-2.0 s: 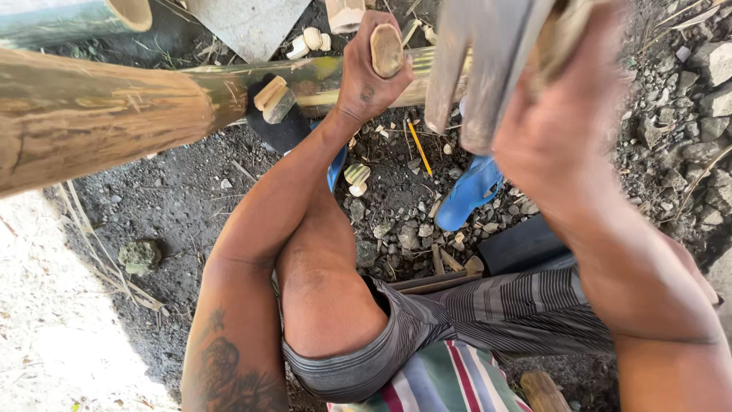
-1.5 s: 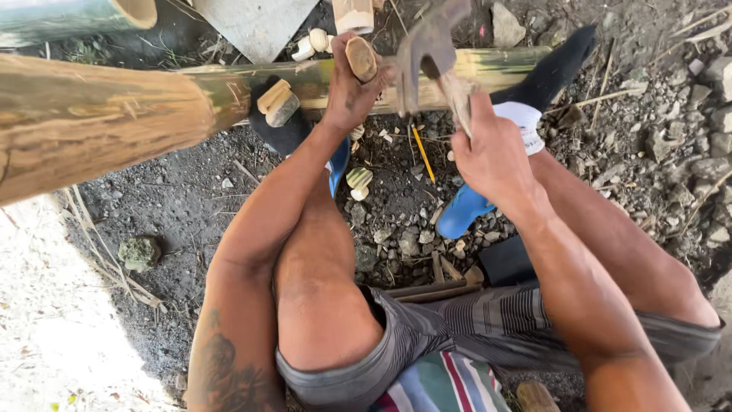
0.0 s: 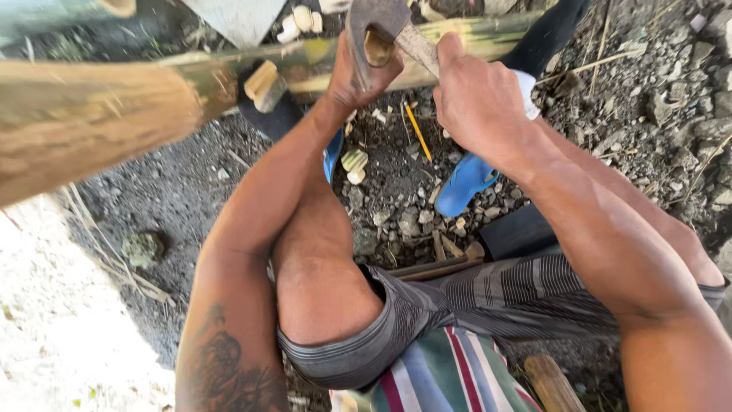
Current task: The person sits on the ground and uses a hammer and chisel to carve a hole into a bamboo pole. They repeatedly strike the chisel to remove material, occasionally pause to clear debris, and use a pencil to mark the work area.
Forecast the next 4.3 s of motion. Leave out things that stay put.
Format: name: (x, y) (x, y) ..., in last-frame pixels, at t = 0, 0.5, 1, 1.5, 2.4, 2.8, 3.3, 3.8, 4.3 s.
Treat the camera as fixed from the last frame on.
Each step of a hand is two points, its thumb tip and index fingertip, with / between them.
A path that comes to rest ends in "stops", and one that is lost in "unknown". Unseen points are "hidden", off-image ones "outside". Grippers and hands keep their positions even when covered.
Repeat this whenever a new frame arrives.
claw hammer: (409, 44) (409, 65) (459, 91) (484, 69) (440, 51) (456, 39) (405, 57) (440, 86) (451, 75)
wooden-handled chisel: (376, 49) (378, 71) (337, 36) (383, 38) (367, 47) (374, 47) (370, 63) (356, 25) (304, 37)
left hand: (403, 59)/(397, 38) (396, 79)/(392, 48) (363, 26)/(344, 10) (411, 45)/(401, 19) (406, 64)/(405, 29) (402, 68)/(396, 38) (398, 75)/(390, 50) (375, 25)/outside (329, 29)/(317, 21)
right hand: (446, 83)/(453, 61) (438, 101)/(445, 76) (465, 131)/(471, 124) (486, 102)/(490, 99) (466, 85)/(485, 60) (462, 70)/(469, 42) (443, 85)/(445, 70) (451, 128)/(454, 120) (452, 108)/(452, 103)

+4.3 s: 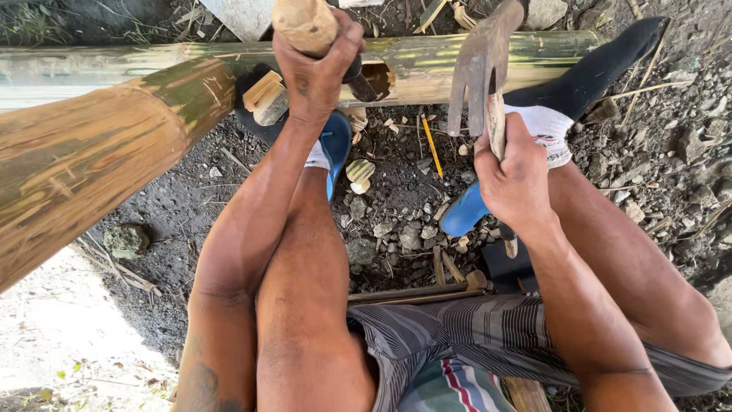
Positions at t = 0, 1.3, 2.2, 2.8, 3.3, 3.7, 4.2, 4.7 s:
claw hammer: (492, 105) (409, 82) (471, 91) (458, 40) (405, 75) (405, 92) (442, 116) (504, 90)
wooden-handled chisel: (320, 40) (374, 72) (325, 19) (341, 28) (350, 84) (361, 96) (376, 113) (374, 56)
left hand: (353, 33)/(338, 20) (414, 81)/(399, 39) (366, 34)/outside (398, 49)/(374, 15) (395, 83)/(384, 59) (396, 93)/(392, 52) (402, 133)/(405, 95) (416, 76)/(400, 28)
right hand: (486, 143)/(488, 138) (458, 120)/(468, 101) (468, 140)/(470, 129) (477, 85)/(493, 70) (454, 116)/(466, 96) (439, 135)/(453, 113) (452, 155)/(465, 124) (489, 138)/(498, 133)

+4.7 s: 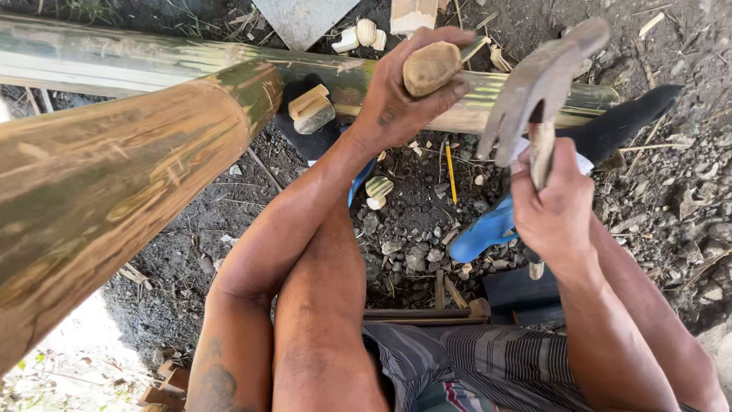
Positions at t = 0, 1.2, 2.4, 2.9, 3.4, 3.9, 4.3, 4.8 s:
claw hammer: (541, 120) (461, 130) (441, 257) (432, 252) (442, 227) (445, 260) (446, 256) (469, 328)
wooden-handled chisel: (428, 71) (404, 101) (424, 177) (430, 176) (416, 163) (425, 169) (434, 165) (440, 165)
left hand: (465, 95)/(458, 48) (418, 96)/(428, 78) (409, 189)/(434, 191) (416, 184)/(444, 186) (405, 174)/(438, 173) (410, 179)/(438, 185) (417, 178)/(452, 177) (430, 172)/(459, 165)
right hand: (520, 163)/(530, 160) (484, 173)/(499, 155) (438, 265)/(462, 256) (429, 272)/(455, 263) (442, 246)/(465, 242) (443, 277)/(475, 272) (444, 276)/(477, 270) (451, 271)/(471, 264)

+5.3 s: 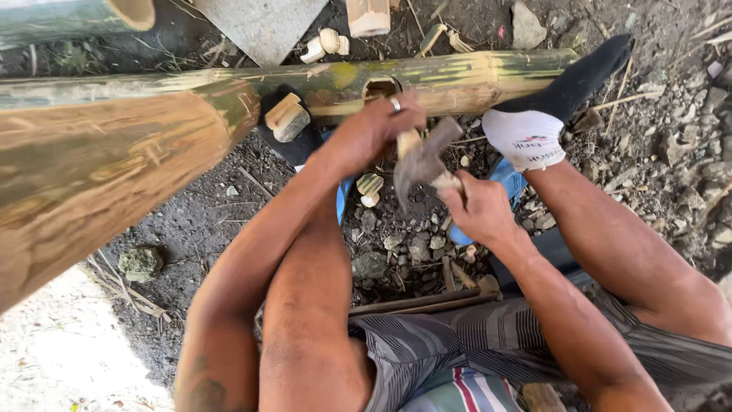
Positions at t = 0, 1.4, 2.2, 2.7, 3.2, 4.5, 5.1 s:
claw hammer: (438, 174) (496, 226) (473, 235) (439, 253) (461, 299) (416, 250) (420, 311)
wooden-handled chisel: (404, 132) (434, 144) (471, 162) (403, 173) (391, 167) (382, 166) (371, 156)
left hand: (405, 141)/(418, 127) (435, 158)/(452, 132) (445, 178)/(490, 142) (411, 183)/(437, 180) (389, 188)/(415, 166) (381, 198)/(411, 183) (379, 188)/(391, 158)
right hand: (446, 207)/(462, 206) (478, 236)/(479, 232) (466, 247)/(473, 246) (435, 266)/(448, 252) (448, 271)/(452, 256) (416, 266)/(435, 247) (425, 289)/(440, 265)

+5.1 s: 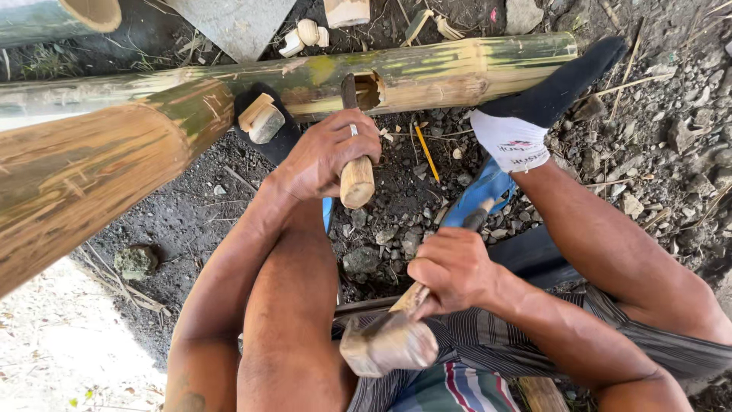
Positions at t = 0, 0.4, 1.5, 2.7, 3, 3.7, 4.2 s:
claw hammer: (406, 311) (387, 251) (380, 259) (378, 188) (446, 254) (458, 254) (446, 215)
wooden-handled chisel: (355, 154) (356, 155) (354, 167) (340, 145) (414, 168) (411, 154) (416, 154)
left hand: (364, 187)/(374, 157) (368, 180)/(370, 151) (344, 201)/(374, 179) (369, 172)/(374, 133) (406, 183)/(432, 168) (408, 174)/(442, 167) (416, 167)/(441, 159)
right hand: (412, 289)/(427, 264) (390, 241)/(413, 218) (385, 276)/(409, 252) (388, 210)/(412, 204) (438, 264)/(453, 261) (450, 268)/(464, 262) (451, 234)/(448, 234)

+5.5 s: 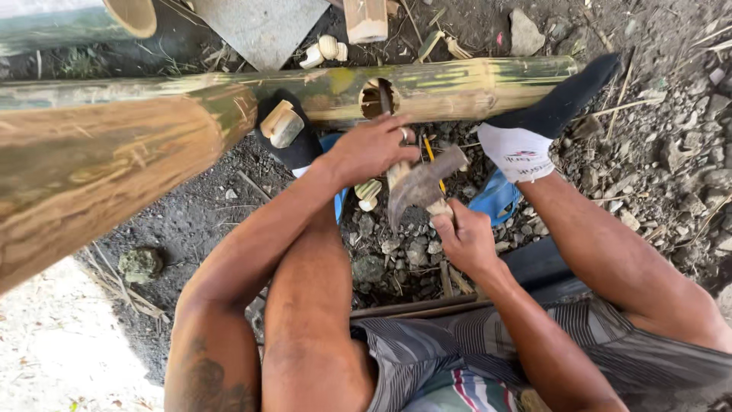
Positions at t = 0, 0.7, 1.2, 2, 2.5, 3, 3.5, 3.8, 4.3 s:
claw hammer: (432, 197) (423, 249) (409, 191) (450, 150) (393, 181) (405, 191) stops
wooden-handled chisel: (395, 151) (378, 153) (377, 157) (309, 119) (260, 181) (272, 185) (274, 165) (284, 236) (284, 236)
short shaved bamboo pole: (366, 19) (366, 19) (366, 19) (366, 19) (366, 19) (366, 19) outside (396, 34) (321, 160)
small bamboo offcut: (281, 124) (281, 124) (281, 124) (281, 124) (281, 124) (285, 102) outside stops
left hand: (398, 158)/(414, 157) (378, 160)/(394, 154) (378, 157)/(399, 152) (357, 130)/(331, 94) (279, 192)/(251, 170) (288, 193)/(266, 183) (286, 174)/(262, 161) (287, 148)/(282, 119) (238, 208)/(285, 24)
right hand: (435, 217)/(445, 217) (417, 243)/(432, 227) (412, 211)/(430, 202) (450, 177)/(451, 192) (394, 193)/(401, 178) (289, 107)/(297, 91) (362, 11)/outside (444, 99)/(400, 81) (464, 205)/(420, 214)

